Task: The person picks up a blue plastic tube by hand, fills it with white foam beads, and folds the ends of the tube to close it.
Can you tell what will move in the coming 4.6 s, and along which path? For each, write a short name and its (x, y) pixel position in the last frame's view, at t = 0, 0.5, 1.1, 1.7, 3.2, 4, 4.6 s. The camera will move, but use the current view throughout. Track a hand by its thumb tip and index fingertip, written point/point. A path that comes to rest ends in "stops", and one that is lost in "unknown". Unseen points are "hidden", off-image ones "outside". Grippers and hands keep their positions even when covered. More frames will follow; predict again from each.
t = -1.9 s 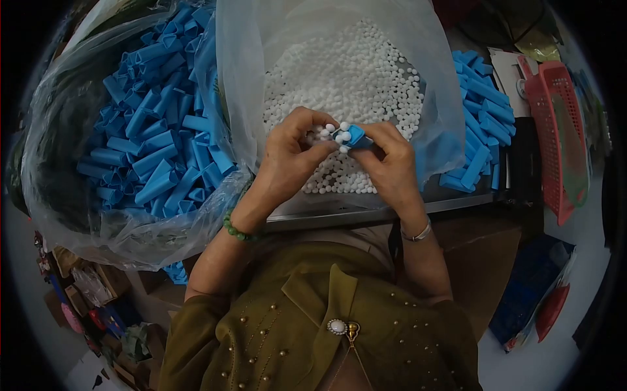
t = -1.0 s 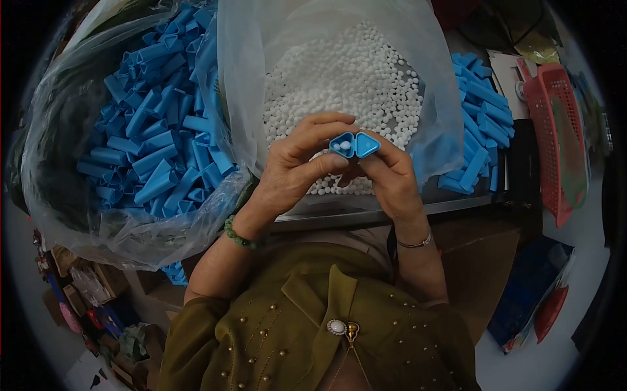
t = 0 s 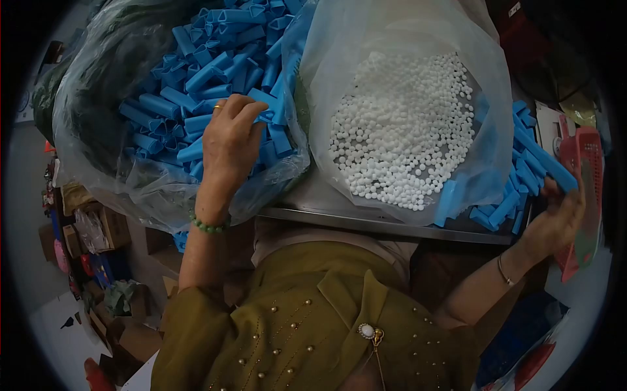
blue triangular plastic tube: hidden (339, 176) (407, 182) (409, 155) (409, 173) (479, 149) (527, 132)
left hand: (255, 121)/(261, 108) (291, 190)/(297, 183) (370, 174)/(382, 144) (401, 155)/(422, 136) (410, 184)/(426, 160) (244, 98)/(246, 90) (380, 173)/(398, 135)
right hand: (572, 192)/(571, 173) (404, 218)/(409, 185) (413, 196)/(424, 189) (406, 171)/(414, 155) (424, 171)/(400, 148) (509, 185)/(516, 163) (429, 189)/(437, 177)

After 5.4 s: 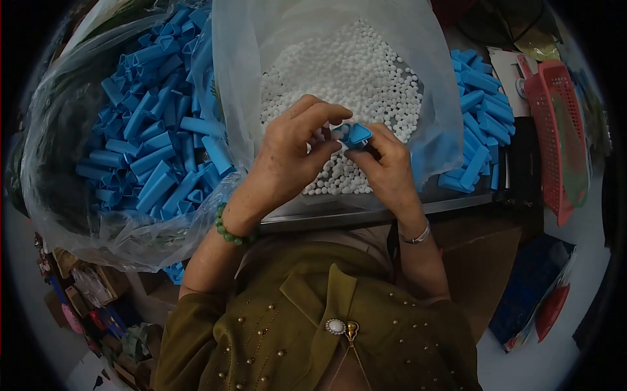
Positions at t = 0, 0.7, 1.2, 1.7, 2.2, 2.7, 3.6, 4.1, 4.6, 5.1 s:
blue triangular plastic tube: (355, 136) (352, 147) (364, 164) (425, 130) (489, 95) stops
blue triangular plastic tube: hidden hidden hidden hidden (341, 212) (353, 142) (357, 137) (368, 142) (363, 141) (363, 147)
handful of white foam beads: (335, 132) (340, 146) hidden hidden hidden hidden hidden hidden hidden hidden
left hand: (329, 143)/(348, 118) (343, 164)/(351, 130) (350, 184)/(360, 147) (189, 179)/(191, 169) (323, 185)/(336, 164) (331, 160)/(329, 116) (340, 141)/(364, 115) (327, 127)/(331, 115) (344, 145)/(364, 108) (357, 157)/(375, 121)
right hand: (349, 153)/(347, 130) (357, 154)/(343, 130) (354, 158)/(341, 147) (533, 117)/(528, 99) (360, 221)/(322, 199) (355, 155)/(360, 149) (347, 154)/(348, 131) (359, 155)/(362, 130) (356, 154)/(355, 133) (346, 161)/(348, 139)

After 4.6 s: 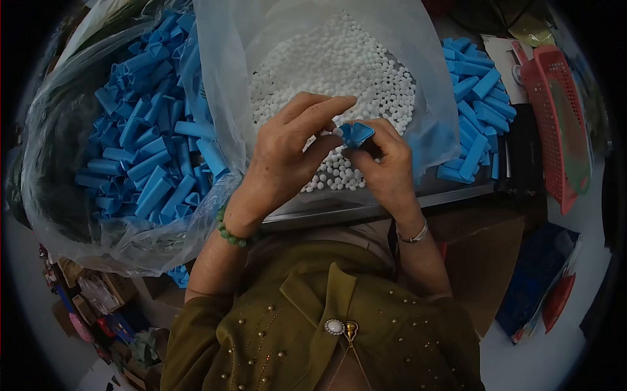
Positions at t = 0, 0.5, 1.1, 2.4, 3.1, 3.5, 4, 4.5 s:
blue triangular plastic tube: (356, 135) (355, 141) (346, 149) hidden hidden hidden hidden hidden
blue triangular plastic tube: hidden hidden hidden hidden hidden (250, 139) (334, 171) (350, 127)
left hand: (335, 140)/(352, 101) (348, 152)/(363, 114) (328, 164)/(339, 138) (168, 149)/(160, 133) (130, 142)/(123, 130) (233, 157)/(232, 131) (330, 168)/(332, 145) (335, 153)/(324, 107)
right hand: (350, 148)/(347, 127) (339, 157)/(340, 133) (366, 153)/(337, 134) (502, 116)/(502, 99) (348, 180)/(333, 171) (340, 166)/(330, 147) (348, 171)/(340, 152) (361, 136)/(367, 127)

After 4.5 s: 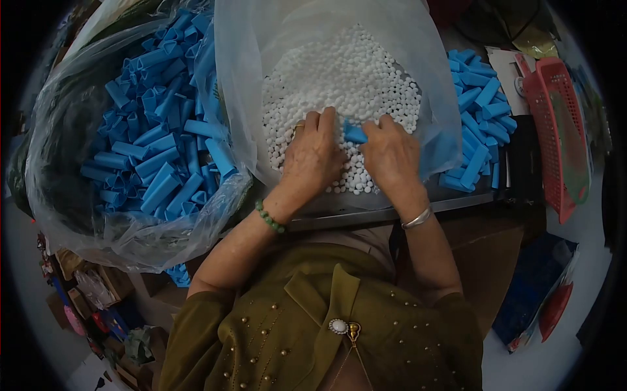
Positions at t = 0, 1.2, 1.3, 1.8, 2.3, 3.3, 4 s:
blue triangular plastic tube: (357, 134) (360, 140) (362, 143) (361, 145) (356, 157) hidden (494, 100)
blue triangular plastic tube: hidden hidden hidden hidden hidden (146, 108) (359, 150)
left hand: (341, 159)/(333, 113) (339, 145)/(368, 117) (342, 145)/(375, 120) (343, 147)/(348, 109) (346, 171)/(357, 143) (142, 120)/(142, 110) (330, 143)/(341, 121)
right hand: (367, 143)/(373, 134) (349, 155)/(353, 135) (347, 155)/(353, 133) (350, 159)/(355, 138) (370, 155)/(344, 141) (471, 137)/(468, 110) (362, 173)/(366, 153)

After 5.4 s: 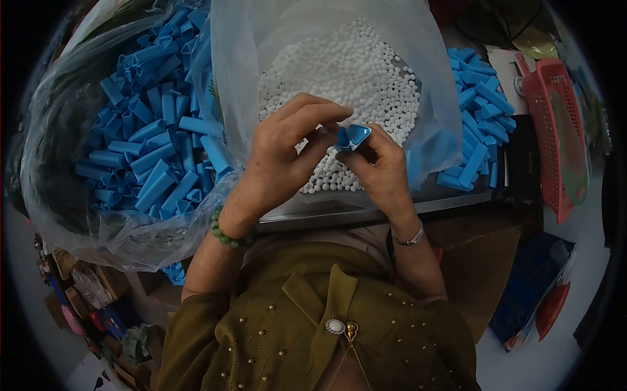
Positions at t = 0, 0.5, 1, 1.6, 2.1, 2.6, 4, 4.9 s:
blue triangular plastic tube: (352, 138) (351, 151) (370, 152) (358, 152) (353, 155) (352, 166) (445, 26) (445, 26)
blue triangular plastic tube: hidden hidden hidden hidden hidden hidden (369, 126) (352, 134)
handful of white foam beads: (322, 128) (345, 156) (362, 156) (348, 153) hidden hidden hidden hidden
left hand: (325, 137)/(348, 112) (325, 156)/(336, 117) (313, 154)/(321, 144) (340, 166)/(349, 138) (332, 163)/(348, 141) (338, 181)/(353, 145) (329, 143)/(333, 101) (324, 138)/(353, 107)
right hand: (342, 153)/(343, 138) (343, 162)/(344, 138) (353, 163)/(357, 141) (349, 164)/(351, 144) (366, 159)/(338, 146) (354, 161)/(333, 146) (372, 136)/(385, 130) (341, 151)/(343, 130)

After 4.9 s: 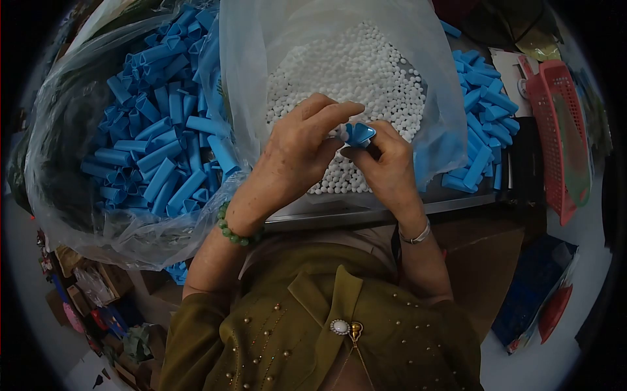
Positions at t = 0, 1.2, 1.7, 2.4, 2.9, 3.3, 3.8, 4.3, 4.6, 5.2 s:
blue triangular plastic tube: (359, 136) (357, 151) (364, 161) (496, 97) stops
blue triangular plastic tube: hidden hidden hidden (176, 87) (357, 185) (359, 149) (357, 137) (356, 138) (356, 140) (353, 156)
handful of white foam beads: hidden hidden hidden hidden hidden hidden (330, 126) (337, 134) (329, 129) (346, 157)
left hand: (332, 139)/(361, 108) (347, 164)/(363, 136) (342, 175)/(348, 131) (155, 93)/(157, 82) (328, 157)/(332, 118) (326, 162)/(330, 127) (337, 145)/(342, 123) (332, 139)/(355, 119) (332, 136)/(349, 114) (343, 167)/(353, 139)
right hand: (348, 151)/(351, 131) (365, 149)/(348, 134) (367, 148)/(352, 139) (406, 159)/(397, 134) (363, 197)/(339, 182) (369, 165)/(370, 148) (353, 154)/(357, 131) (350, 154)/(353, 134) (348, 157)/(353, 134) (367, 153)/(346, 138)

